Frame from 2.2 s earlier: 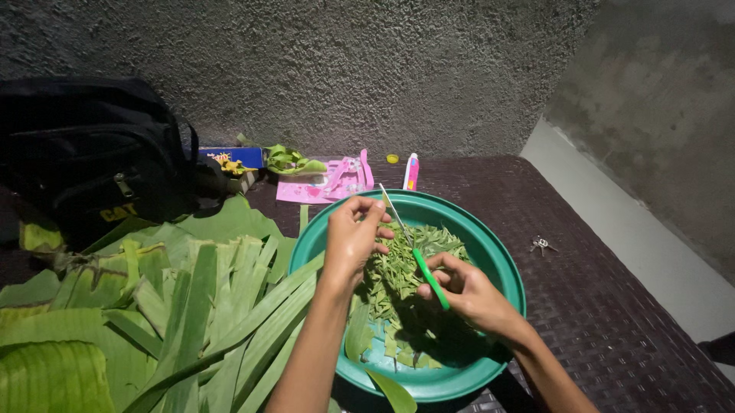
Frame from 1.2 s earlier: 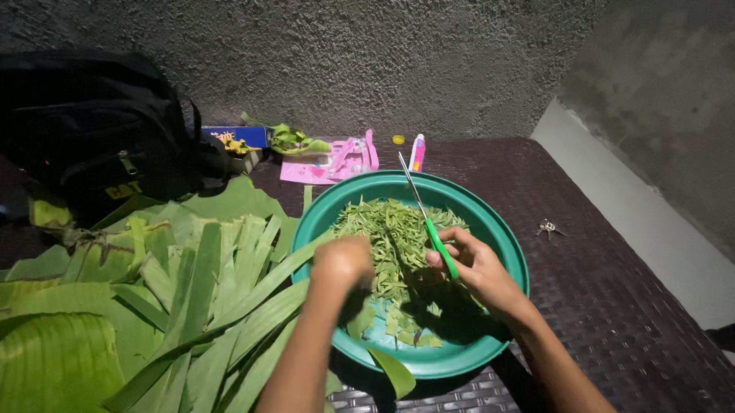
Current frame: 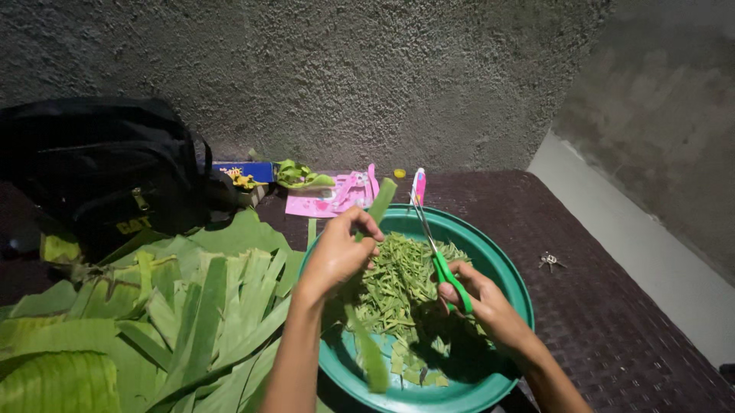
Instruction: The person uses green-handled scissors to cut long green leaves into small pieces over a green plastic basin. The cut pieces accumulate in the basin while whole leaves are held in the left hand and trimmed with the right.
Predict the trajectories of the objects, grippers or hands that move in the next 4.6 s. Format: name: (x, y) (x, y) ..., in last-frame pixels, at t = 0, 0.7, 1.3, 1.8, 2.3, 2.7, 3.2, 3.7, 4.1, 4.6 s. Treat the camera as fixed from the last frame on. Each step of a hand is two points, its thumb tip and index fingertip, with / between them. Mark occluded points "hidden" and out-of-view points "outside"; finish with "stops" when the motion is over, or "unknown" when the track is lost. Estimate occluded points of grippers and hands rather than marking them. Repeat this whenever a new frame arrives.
long green leaf strip: (354, 287) (381, 220) (385, 220) (399, 227) (401, 225) (399, 223) (400, 229) (398, 229) (399, 233) (404, 229)
left hand: (372, 243)/(375, 235) (380, 245)/(383, 242) (380, 215)/(373, 216) (399, 227)/(401, 235) (405, 223)/(406, 231) (400, 219)/(404, 228) (398, 219)/(401, 226) (396, 217)/(400, 222) (398, 219)/(400, 226) (401, 223)/(405, 235)
right hand: (442, 287)/(438, 285) (447, 280)/(438, 284) (433, 302)/(431, 288) (436, 291)/(437, 286) (438, 291)/(436, 287) (438, 292)/(436, 287) (434, 295)/(431, 284) (431, 299)/(430, 284) (435, 294)/(434, 289) (436, 289)/(434, 279)

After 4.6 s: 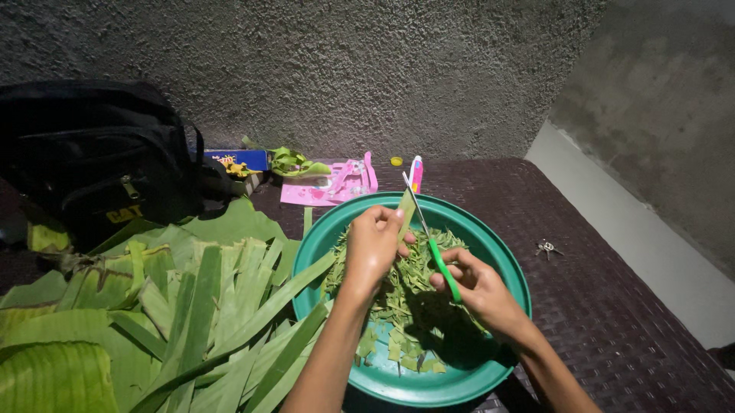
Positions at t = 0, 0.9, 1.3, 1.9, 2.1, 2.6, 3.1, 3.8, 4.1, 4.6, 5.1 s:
long green leaf strip: (404, 218) (403, 225) (401, 225) (399, 228) (398, 231) (401, 228) (400, 230) (397, 235) stops

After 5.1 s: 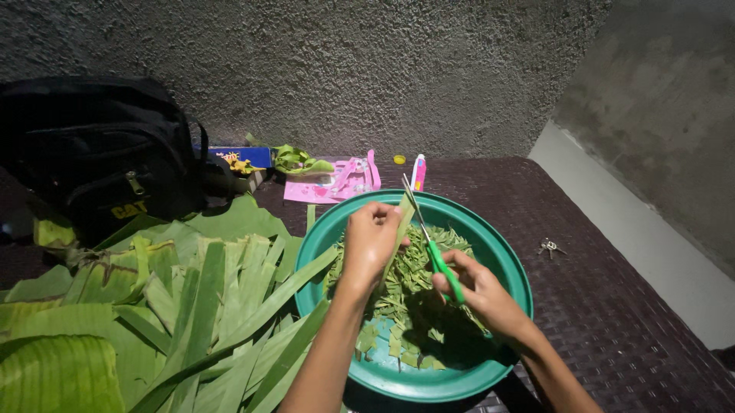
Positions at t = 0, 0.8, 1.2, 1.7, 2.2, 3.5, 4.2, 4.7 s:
long green leaf strip: (399, 236) (399, 236) (398, 238) (395, 245) (393, 249) stops

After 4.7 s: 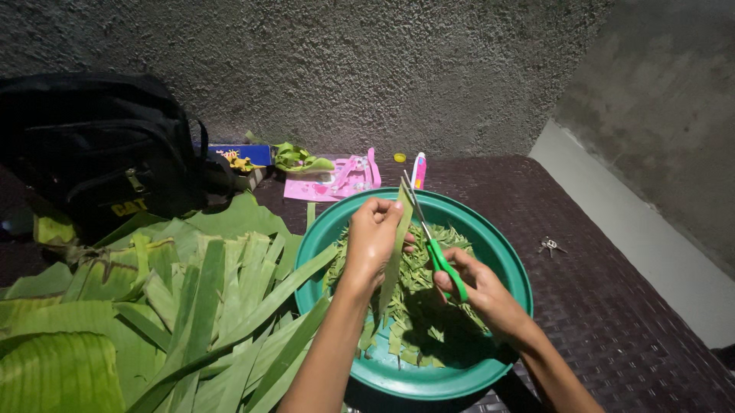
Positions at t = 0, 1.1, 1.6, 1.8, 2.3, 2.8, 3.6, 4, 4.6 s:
long green leaf strip: (394, 254) (391, 256) (389, 256) (392, 250) (395, 241) (395, 241) (393, 244) (390, 246) (399, 230)

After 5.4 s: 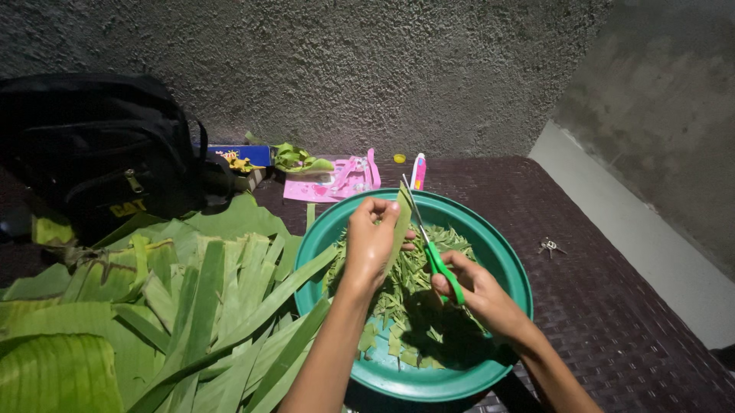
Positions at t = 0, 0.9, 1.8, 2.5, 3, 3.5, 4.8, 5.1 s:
long green leaf strip: (399, 232) (397, 229) (394, 233) (407, 213) (404, 214) (400, 216) (395, 222) (411, 207)

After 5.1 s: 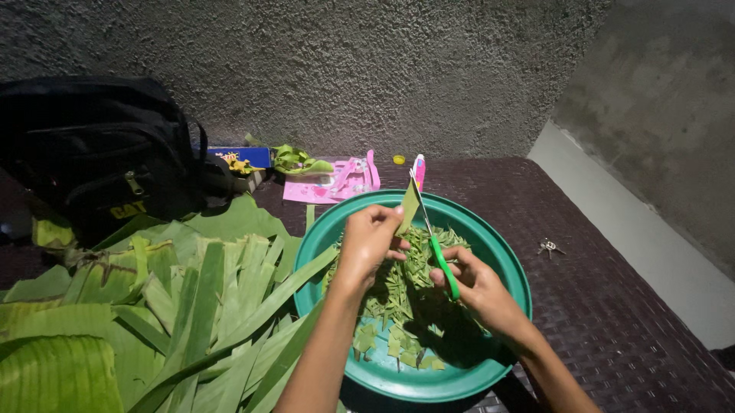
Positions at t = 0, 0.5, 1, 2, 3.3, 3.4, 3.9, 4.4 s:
green-handled scissors: (433, 237) (431, 239) (428, 241) (427, 245) (420, 251) (425, 245) stops
long green leaf strip: (409, 208) (407, 209) (404, 209) (399, 209) (393, 217) (398, 208) (404, 201) (404, 201)
left hand: (401, 207)/(403, 220) (400, 208)/(402, 219) (398, 206)/(401, 216) (394, 204)/(397, 212) (390, 199)/(394, 210) (386, 196)/(397, 212) (397, 210)/(401, 215) (398, 207)/(402, 216)
right hand: (436, 276)/(434, 266) (432, 277)/(432, 270) (433, 277)/(432, 273) (431, 281)/(431, 276) (425, 293)/(424, 280) (426, 285)/(427, 276) (434, 277)/(431, 270) (432, 279)/(432, 270)

